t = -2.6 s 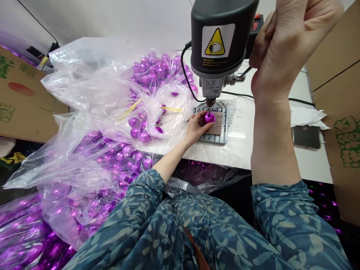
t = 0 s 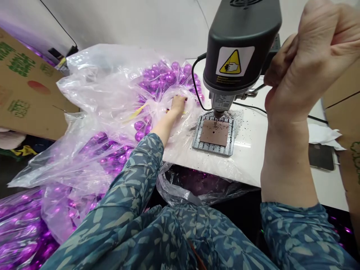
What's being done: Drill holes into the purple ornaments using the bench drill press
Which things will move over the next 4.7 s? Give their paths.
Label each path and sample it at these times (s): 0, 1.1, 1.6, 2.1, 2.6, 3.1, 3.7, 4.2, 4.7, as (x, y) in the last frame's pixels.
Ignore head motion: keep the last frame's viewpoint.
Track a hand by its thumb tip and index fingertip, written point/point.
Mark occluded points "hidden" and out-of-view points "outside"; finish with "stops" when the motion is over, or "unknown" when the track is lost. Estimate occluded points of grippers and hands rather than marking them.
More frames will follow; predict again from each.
drill press feed lever: (261, 87) (260, 87) (260, 89) (259, 93) (257, 98) (254, 100) (258, 95) (261, 86) (260, 87)
shiny purple ball ornament: (184, 99) (203, 130) (211, 127) (216, 129) (215, 129) (216, 129) (215, 129) (198, 179) hidden
left hand: (184, 102)/(187, 102) (200, 123)/(202, 120) (215, 132)/(207, 120) (219, 136)/(214, 122) (219, 136)/(213, 123) (219, 136)/(213, 123) (219, 136)/(213, 123) (204, 171)/(205, 161) (172, 118)/(171, 113)
right hand: outside/(308, 58) outside/(301, 45) outside/(302, 47) unknown

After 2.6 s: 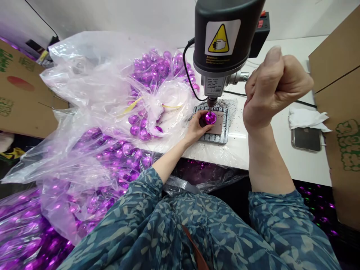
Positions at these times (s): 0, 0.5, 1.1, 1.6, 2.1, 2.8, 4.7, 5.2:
drill press feed lever: (247, 77) (245, 82) (249, 76) (252, 68) (251, 68) (251, 69) hidden hidden
shiny purple ball ornament: (210, 119) (211, 118) (211, 118) (195, 166) hidden hidden hidden hidden
shiny purple ball ornament: hidden hidden hidden hidden (156, 106) (187, 111) hidden hidden
left hand: (214, 125)/(208, 112) (214, 125)/(208, 112) (214, 125)/(208, 112) (201, 158)/(201, 150) (167, 110)/(166, 105) (185, 104)/(188, 100) (255, 217)/(269, 219) (175, 103)/(175, 103)
right hand: (279, 49)/(264, 91) (259, 83)/(255, 108) (272, 16)/(264, 77) outside/(288, 19) outside/(282, 26) outside/(291, 31) unknown

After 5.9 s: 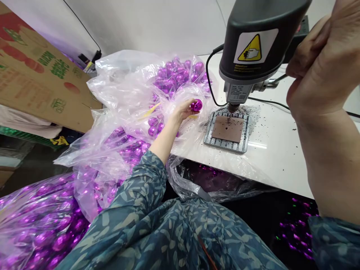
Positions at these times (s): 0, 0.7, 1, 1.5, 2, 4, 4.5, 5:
shiny purple ball ornament: (196, 106) (220, 124) (222, 121) (227, 124) (228, 125) (214, 193) hidden hidden
shiny purple ball ornament: (174, 124) (174, 124) (174, 124) (174, 124) (174, 124) hidden (179, 115) (211, 123)
left hand: (198, 100)/(194, 101) (219, 118)/(212, 118) (223, 121)/(214, 118) (230, 128)/(224, 118) (232, 130)/(225, 120) (181, 122)/(186, 118) (182, 117)/(182, 110) (207, 114)/(212, 119)
right hand: outside/(327, 44) outside/(339, 33) outside/(341, 30) unknown

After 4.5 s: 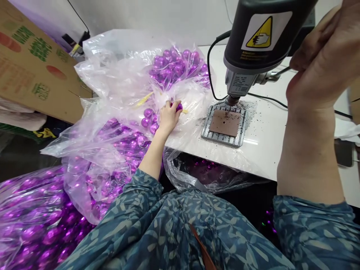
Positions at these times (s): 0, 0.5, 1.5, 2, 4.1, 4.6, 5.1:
shiny purple ball ornament: (178, 107) (211, 116) (224, 115) (226, 120) (207, 172) hidden hidden
shiny purple ball ornament: (171, 124) (171, 124) (171, 124) (171, 124) (171, 124) (170, 119) (204, 120)
left hand: (181, 110)/(181, 102) (206, 107)/(211, 113) (226, 117)/(217, 111) (230, 125)/(226, 114) (204, 144)/(203, 138) (170, 122)/(172, 117) (200, 114)/(202, 115)
right hand: outside/(331, 30) outside/(346, 30) outside/(347, 37) outside/(336, 45) unknown

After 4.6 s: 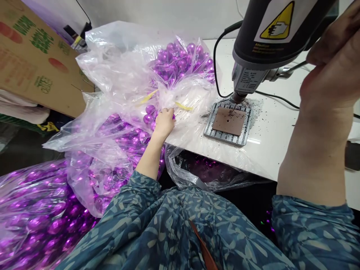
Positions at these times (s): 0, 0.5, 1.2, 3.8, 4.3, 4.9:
shiny purple ball ornament: (172, 116) (207, 118) (228, 115) hidden hidden hidden
shiny purple ball ornament: hidden hidden hidden hidden (155, 109) (190, 108)
left hand: (172, 119)/(175, 113) (203, 112)/(205, 112) (229, 122)/(225, 108) (187, 109)/(189, 109) (161, 113)/(162, 108) (190, 109)/(190, 106)

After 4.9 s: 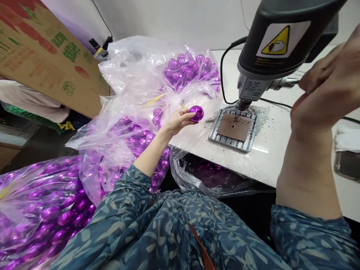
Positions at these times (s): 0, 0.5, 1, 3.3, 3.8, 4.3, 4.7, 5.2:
drill press feed lever: (295, 83) (301, 83) (303, 83) hidden hidden hidden (298, 79) (300, 81)
shiny purple ball ornament: (196, 113) (223, 119) (232, 121) (216, 163) hidden hidden hidden hidden
shiny purple ball ornament: hidden hidden hidden hidden hidden (171, 103) (192, 103) (222, 122)
left hand: (196, 114)/(196, 111) (223, 117)/(220, 113) (234, 125)/(229, 115) (221, 173)/(223, 160) (205, 135)/(205, 134) (177, 110)/(176, 101) (187, 93)/(193, 100) (224, 120)/(221, 114)

